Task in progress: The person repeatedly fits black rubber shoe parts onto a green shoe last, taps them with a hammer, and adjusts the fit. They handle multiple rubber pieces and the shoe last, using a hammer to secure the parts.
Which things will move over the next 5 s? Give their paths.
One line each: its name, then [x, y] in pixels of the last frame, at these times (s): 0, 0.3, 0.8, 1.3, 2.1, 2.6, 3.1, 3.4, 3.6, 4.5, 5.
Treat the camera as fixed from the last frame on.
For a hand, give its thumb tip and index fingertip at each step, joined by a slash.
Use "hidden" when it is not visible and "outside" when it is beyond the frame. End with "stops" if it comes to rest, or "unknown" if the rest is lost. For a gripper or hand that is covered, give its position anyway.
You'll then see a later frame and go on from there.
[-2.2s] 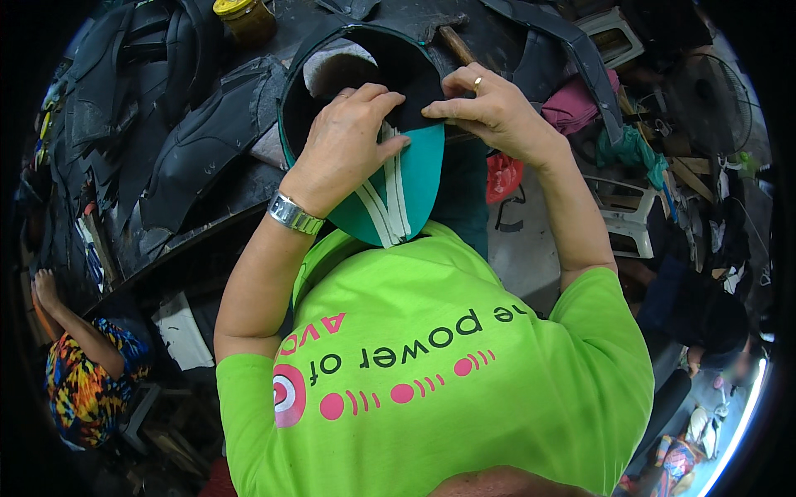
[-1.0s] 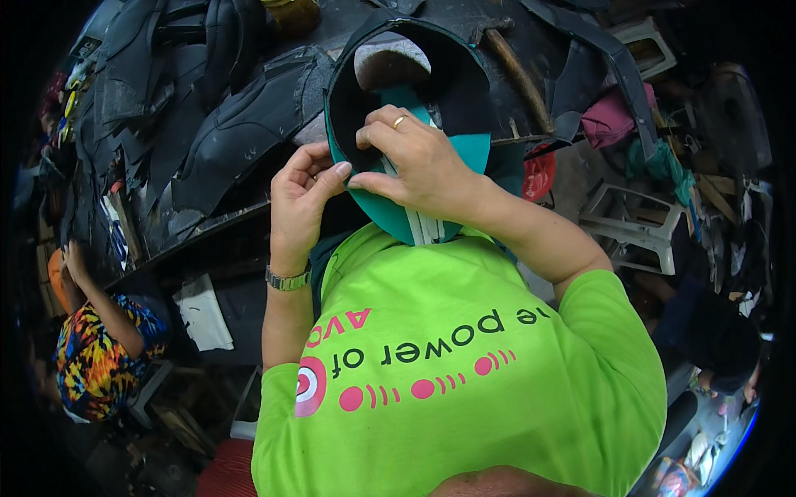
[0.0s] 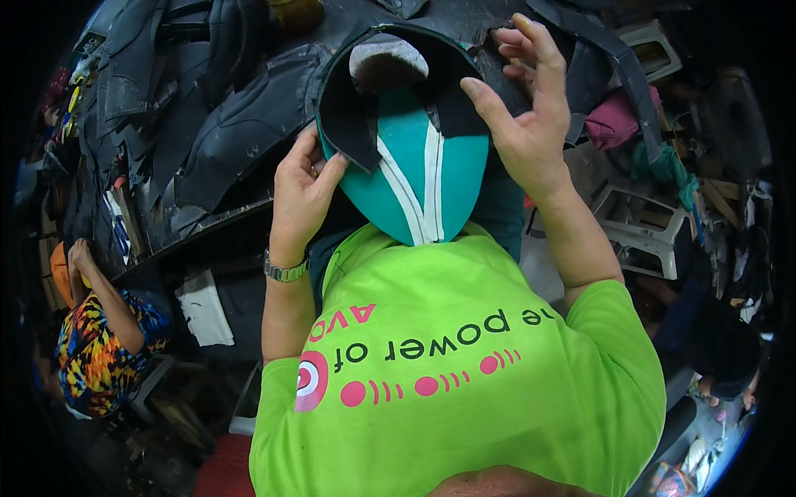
black and teal shoe upper with white stripes: [404, 130] [395, 123] [191, 297] [271, 318] hidden hidden [243, 307] stops
long black stitched shoe side panel: [614, 50] [614, 50] [614, 50] [614, 50] [609, 65] [609, 42] [399, 55] [410, 58] [406, 61] [418, 73] [416, 59]
left hand: [343, 156]/[335, 120] [363, 164]/[356, 130] [216, 312]/[206, 302] [274, 331]/[273, 336] [316, 184]/[328, 173] [382, 142]/[397, 131] [404, 114]/[338, 61] [406, 117]/[348, 62] [406, 118]/[351, 63] [398, 111]/[360, 56] [402, 114]/[362, 56]
right hand: [468, 88]/[509, 26] [454, 113]/[476, 50] [439, 126]/[410, 99] [409, 161]/[394, 140] [627, 62]/[630, 58] [635, 57]/[636, 38] [431, 89]/[428, 39] [460, 69]/[448, 42] [517, 8]/outside outside outside

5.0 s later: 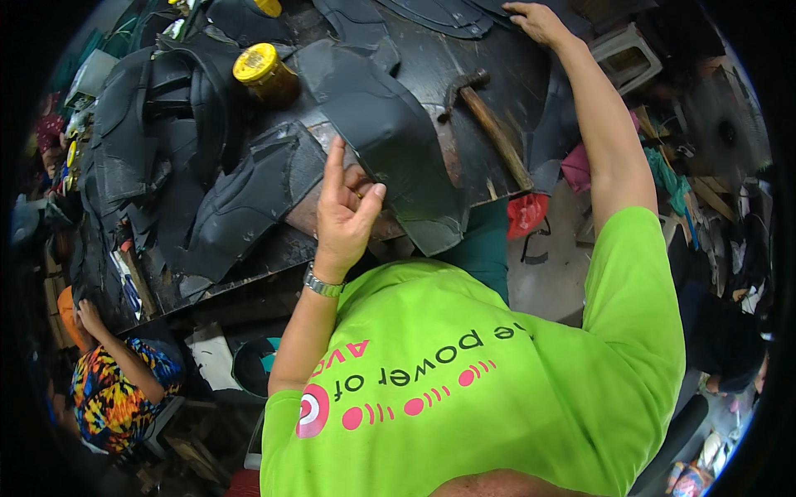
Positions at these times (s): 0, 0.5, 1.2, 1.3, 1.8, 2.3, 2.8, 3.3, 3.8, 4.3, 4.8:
long black stitched shoe side panel: [386, 139] [388, 133] [395, 154] [393, 153] [394, 153] [402, 152] [407, 160] [423, 179] stops
black and teal lobed shoe vamp piece: hidden outside outside outside outside outside [496, 1] outside [464, 18] [469, 20] [467, 26]
left hand: [380, 189]/[338, 132] [386, 192]/[349, 136] [380, 194]/[350, 141] [379, 195]/[350, 141] [378, 193]/[348, 142] [384, 196]/[381, 165] [386, 195]/[388, 172] [417, 148]/[426, 129] [443, 42]/[447, 42] [450, 43]/[449, 37] [496, 50]/[494, 46]
right hand: [512, 19]/[506, 7] [514, 12]/[507, 4] outside outside outside outside outside [513, 16]/[505, 4] [499, 65]/[496, 47] [522, 29]/[540, 13] [522, 21]/outside

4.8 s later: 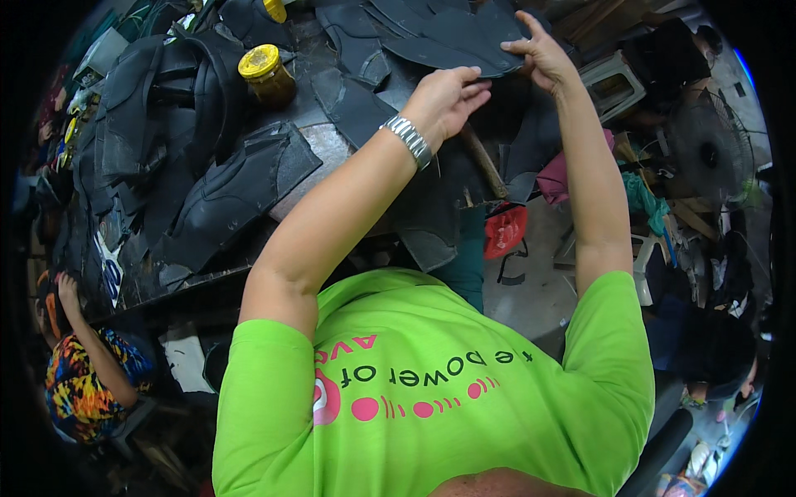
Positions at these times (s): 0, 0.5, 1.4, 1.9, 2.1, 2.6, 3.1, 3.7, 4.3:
black and teal shoe upper with white stripes: [228, 361] [228, 361] [258, 361] [184, 414] [188, 364] [223, 337] [238, 338] [245, 362] [243, 358]
long black stitched shoe side panel: [410, 199] [410, 199] [410, 199] [410, 199] [410, 199] [410, 199] [410, 199] [410, 199] [393, 162]
left hand: [479, 67]/[478, 64] [285, 302]/[297, 287] [196, 369]/[217, 357] [165, 453]/[153, 426] [152, 445]/[140, 431] [188, 383]/[183, 370] [225, 384]/[199, 388] [279, 381]/[269, 383] [280, 364]/[267, 374]
right hand: [507, 43]/[515, 17] [502, 36]/[528, 27] [545, 7]/[541, 9] [426, 53]/[398, 37] [269, 280]/[255, 252] [262, 311]/[249, 296] [268, 318]/[250, 303] [339, 228]/[332, 172] [413, 175]/[420, 115]

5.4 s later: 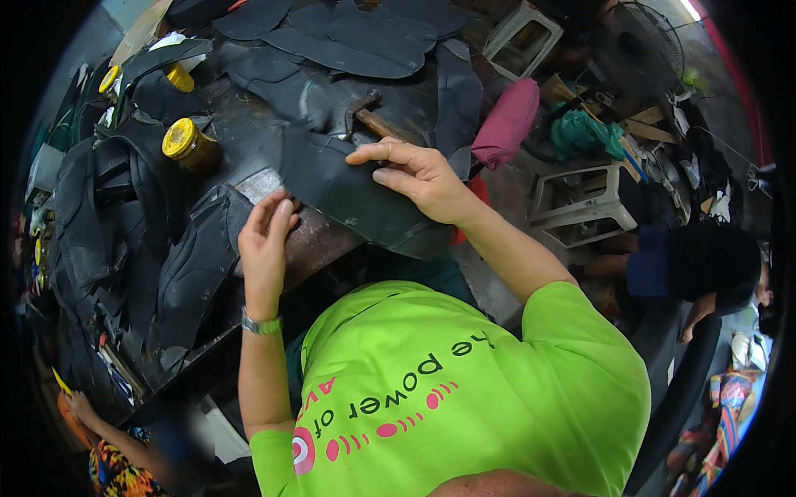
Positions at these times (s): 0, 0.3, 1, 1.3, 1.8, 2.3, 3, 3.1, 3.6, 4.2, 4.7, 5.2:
long black stitched shoe side panel: [361, 193] [368, 180] [461, 78] stops
long black stitched shoe side panel: [274, 81] [274, 81] [274, 81] [261, 64] [304, 117] [296, 164] [176, 297] [196, 250] [251, 222] [222, 213] [219, 220] [223, 226]
black and teal lobed shoe vamp piece: [252, 17] [252, 17] [252, 17] [252, 17] [252, 17] [255, 12] [317, 156] [322, 154] [347, 165] [391, 225] [352, 233] [343, 222]
left hand: [283, 202]/[288, 200] [264, 143]/[266, 141] [301, 215]/[298, 205] [307, 188]/[302, 174] [272, 103]/[266, 101] [252, 198]/[249, 163] [289, 314]/[269, 285] [268, 277]/[255, 256] [269, 214]/[260, 194] [322, 237]/[318, 215] [325, 280]/[310, 249] [332, 257]/[313, 258]
right hand: [377, 179]/[351, 160] [409, 172]/[389, 142] [434, 92]/[435, 54] [279, 92]/[270, 54] [267, 59]/[269, 59] [250, 35]/[254, 31] [372, 193]/[360, 173] [363, 198]/[358, 173] [318, 120]/[293, 85] [385, 154]/[362, 133] [332, 205]/[322, 187] [330, 206]/[313, 185]

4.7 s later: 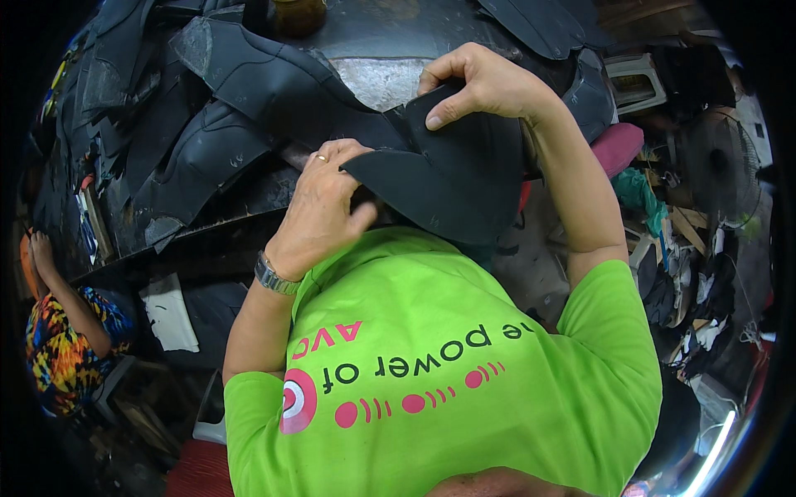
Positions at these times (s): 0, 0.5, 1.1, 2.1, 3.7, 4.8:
black and teal lobed shoe vamp piece: [448, 174] [443, 158] [444, 158] [437, 145] [444, 159] [364, 197]
left hand: [382, 206]/[384, 166] [402, 186]/[380, 177] [398, 184]/[379, 177] [401, 186]/[380, 179] [405, 184]/[382, 175] [337, 195]/[305, 189]
right hand: [433, 134]/[427, 110] [425, 132]/[414, 103] [422, 136]/[415, 104] [435, 129]/[424, 99] [408, 122]/[399, 108] [359, 143]/[355, 139]

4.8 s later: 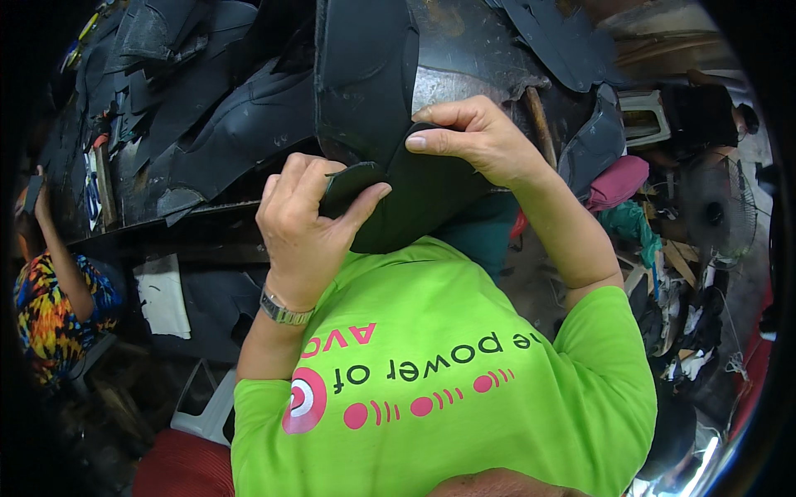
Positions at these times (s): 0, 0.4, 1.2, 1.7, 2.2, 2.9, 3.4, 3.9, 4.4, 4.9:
left hand: [380, 189]/[352, 178] [376, 207]/[358, 201] [378, 206]/[360, 194] [372, 226]/[380, 210] [375, 192]/[353, 184] [372, 191]/[355, 177] [372, 178]/[351, 168] [374, 182]/[352, 172] [385, 187]/[358, 184] [379, 188]/[352, 183]
right hand: [412, 141]/[404, 138] [370, 140]/[450, 153] [374, 132]/[444, 151] [358, 128]/[430, 156] [362, 122]/[410, 159] [360, 127]/[409, 161] [404, 180]/[432, 154] [411, 162]/[403, 151] [405, 158]/[390, 146] [401, 182]/[387, 136]

